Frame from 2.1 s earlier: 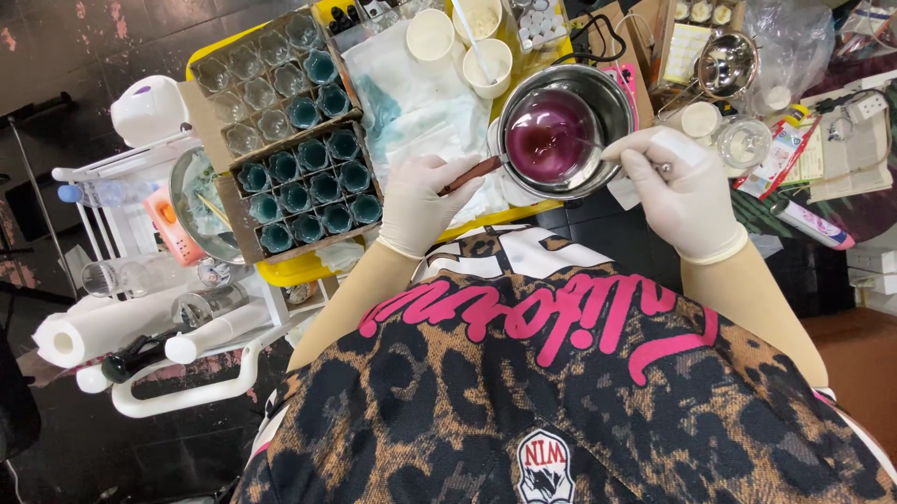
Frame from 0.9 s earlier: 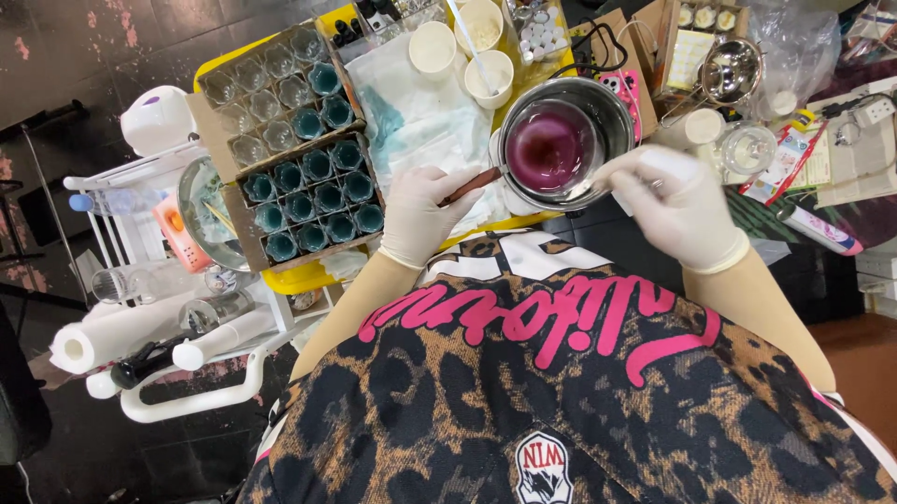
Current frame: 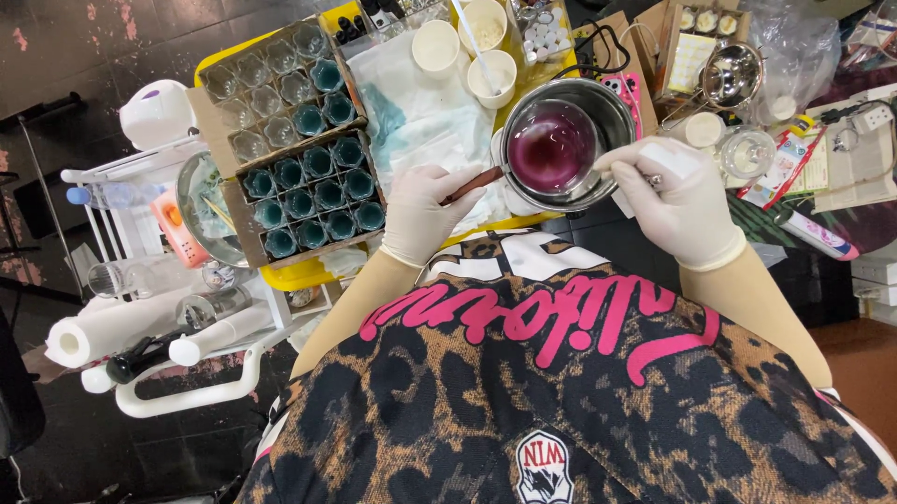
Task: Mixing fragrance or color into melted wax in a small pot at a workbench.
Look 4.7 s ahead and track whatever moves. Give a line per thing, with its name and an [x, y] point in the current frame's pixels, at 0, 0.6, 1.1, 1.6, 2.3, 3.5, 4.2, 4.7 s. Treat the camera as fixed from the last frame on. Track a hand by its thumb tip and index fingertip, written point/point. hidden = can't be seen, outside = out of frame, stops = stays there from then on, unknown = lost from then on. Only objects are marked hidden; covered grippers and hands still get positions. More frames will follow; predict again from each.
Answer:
thin metal stirring spoon: [607, 171] [601, 147] [601, 154] [597, 157] [579, 178] [616, 163] [612, 169] [600, 179]
right hand: [614, 167]/[604, 167] [610, 144]/[597, 140] [608, 148]/[596, 145] [604, 152]/[594, 150] [576, 181]/[567, 179] [632, 158]/[615, 158] [623, 158]/[606, 162] [606, 179]/[588, 174]

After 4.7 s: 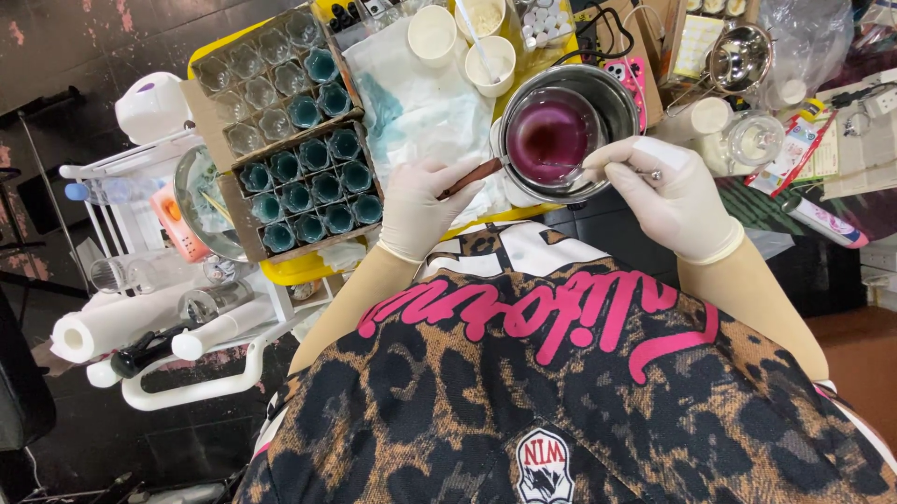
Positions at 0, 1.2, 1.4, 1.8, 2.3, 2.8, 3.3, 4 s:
thin metal stirring spoon: [605, 171] [601, 196] [590, 197] [595, 204] [601, 202] [604, 196] [594, 198] [623, 177]
right hand: [612, 171]/[593, 166] [605, 203]/[588, 195] [595, 201]/[580, 193] [598, 214]/[582, 208] [606, 212]/[587, 205] [607, 201]/[588, 193] [599, 203]/[580, 197] [632, 186]/[617, 181]

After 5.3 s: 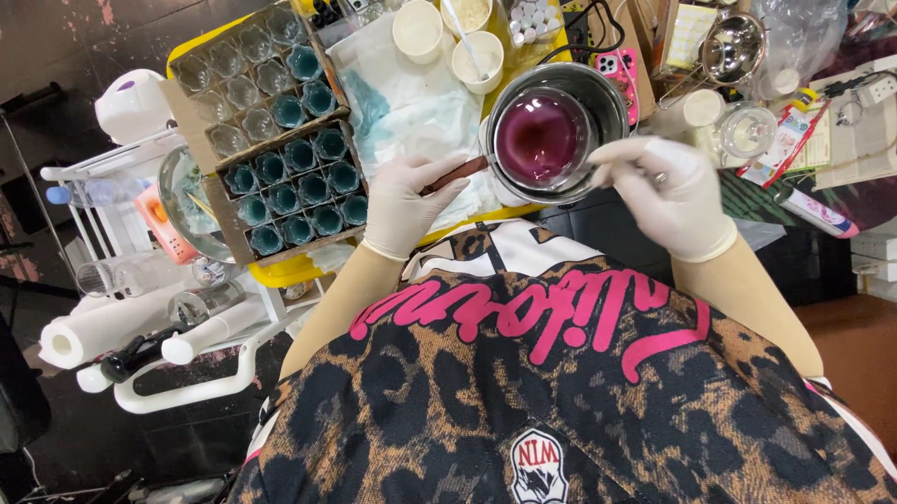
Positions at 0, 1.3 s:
thin metal stirring spoon: [605, 165] [620, 131]
right hand: [615, 169]/[597, 161] [629, 124]/[611, 123]

